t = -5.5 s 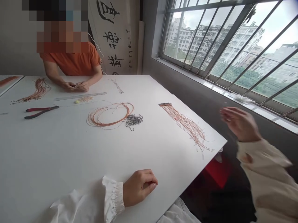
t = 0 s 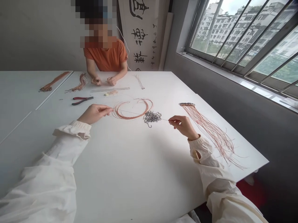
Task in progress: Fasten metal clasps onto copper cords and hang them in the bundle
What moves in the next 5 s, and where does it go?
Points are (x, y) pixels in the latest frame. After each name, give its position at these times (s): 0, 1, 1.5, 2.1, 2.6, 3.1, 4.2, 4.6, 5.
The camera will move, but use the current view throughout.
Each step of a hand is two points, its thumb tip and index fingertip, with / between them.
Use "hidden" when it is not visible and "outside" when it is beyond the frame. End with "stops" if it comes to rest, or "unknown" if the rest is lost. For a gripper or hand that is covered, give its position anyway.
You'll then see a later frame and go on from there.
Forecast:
thin copper cord: (137, 116) (128, 125) (79, 149) (76, 149) (77, 153) (76, 154) (75, 155) (78, 156) (78, 156)
dark metal hook clasp: (149, 125) (149, 125) (149, 125) (149, 133) (145, 141) (140, 151) (148, 142) (150, 139) (146, 148)
left hand: (114, 111)/(113, 111) (76, 120)/(78, 120) (149, 145)/(151, 140) (143, 143)/(145, 144) (142, 141)/(144, 143) (142, 142)/(143, 144) (145, 146)/(147, 148) (145, 148)/(146, 150) (145, 153)/(147, 154)
right hand: (170, 122)/(168, 123) (181, 125)/(180, 126) (154, 147)/(154, 149) (153, 135)/(150, 134) (148, 144)/(144, 144) (146, 150)/(145, 145) (151, 140)/(151, 142) (154, 138)/(153, 139) (149, 146)/(149, 149)

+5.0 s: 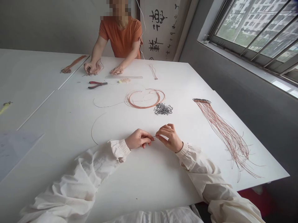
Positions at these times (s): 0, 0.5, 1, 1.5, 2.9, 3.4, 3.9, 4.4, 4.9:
thin copper cord: (92, 134) (92, 134) (92, 134) (92, 134) (104, 139) (167, 132) (147, 180) stops
dark metal hook clasp: (155, 137) (155, 136) (154, 135) (154, 137) hidden hidden (151, 130) (152, 137) (152, 142)
left hand: (152, 141)/(154, 142) (154, 137)/(154, 141) (154, 137)/(154, 140) (155, 138)/(155, 142) (171, 159)/(175, 163) (160, 189)/(161, 203) (150, 133)/(155, 133) (153, 140)/(155, 144) (153, 144)/(153, 149)
right hand: (157, 136)/(157, 138) (157, 138)/(155, 134) (157, 135)/(156, 136) (157, 136)/(156, 138) (151, 134)/(140, 142) (172, 119)/(170, 115) (156, 143)/(154, 125) (157, 142)/(157, 142) (156, 141)/(156, 142)

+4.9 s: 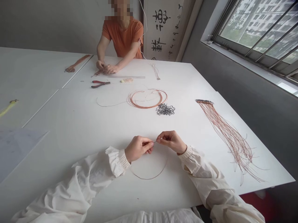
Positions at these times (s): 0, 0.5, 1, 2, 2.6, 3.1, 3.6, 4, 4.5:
thin copper cord: (148, 179) (149, 179) (149, 179) (150, 178) (150, 175) (151, 174) (153, 171) (153, 172) (154, 160)
left hand: (155, 144)/(154, 149) (156, 146)/(156, 149) (154, 144)/(154, 150) (154, 146)/(156, 144) (153, 144)/(151, 150) (151, 138)/(152, 142) (154, 145)/(153, 153) (153, 142)/(155, 147) (152, 138)/(154, 142)

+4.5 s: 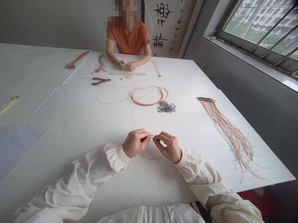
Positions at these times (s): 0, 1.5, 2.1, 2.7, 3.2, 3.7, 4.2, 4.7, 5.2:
thin copper cord: (152, 159) (153, 161) (155, 171) (152, 170) (151, 168) (151, 166) (150, 164) (154, 155) (157, 159)
left hand: (150, 136)/(152, 140) (153, 139)/(154, 144) (154, 143)/(156, 147) (152, 136)/(153, 140) (153, 137)/(153, 140) (152, 137)/(153, 140) (149, 133)/(150, 138) (149, 137)/(150, 142) (150, 139)/(150, 145)
right hand: (156, 140)/(153, 141) (157, 140)/(155, 141) (158, 139)/(158, 140) (155, 135)/(154, 138) (155, 135)/(154, 137) (155, 135)/(154, 137) (154, 136)/(153, 137) (154, 136)/(152, 137) (154, 134)/(153, 135)

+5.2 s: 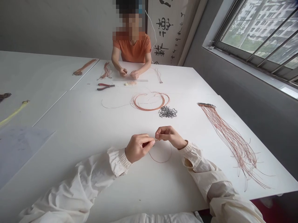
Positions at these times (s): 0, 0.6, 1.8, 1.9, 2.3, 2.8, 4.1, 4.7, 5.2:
thin copper cord: (161, 162) (154, 159) (157, 160) (158, 159) (161, 160) (157, 153) (155, 162) (146, 152) (145, 158)
left hand: (154, 142)/(154, 148) (150, 134)/(150, 139) (151, 136)/(152, 142) (151, 138)/(152, 143) (153, 141)/(154, 146) (152, 137)/(152, 142) (150, 136)/(152, 139) (151, 135)/(152, 140) (152, 136)/(152, 141)
right hand: (158, 138)/(157, 138) (155, 138)/(155, 140) (156, 140)/(154, 142) (156, 139)/(153, 141) (156, 138)/(156, 139) (157, 141)/(154, 143) (154, 138)/(154, 140) (153, 132)/(154, 136) (155, 133)/(155, 136)

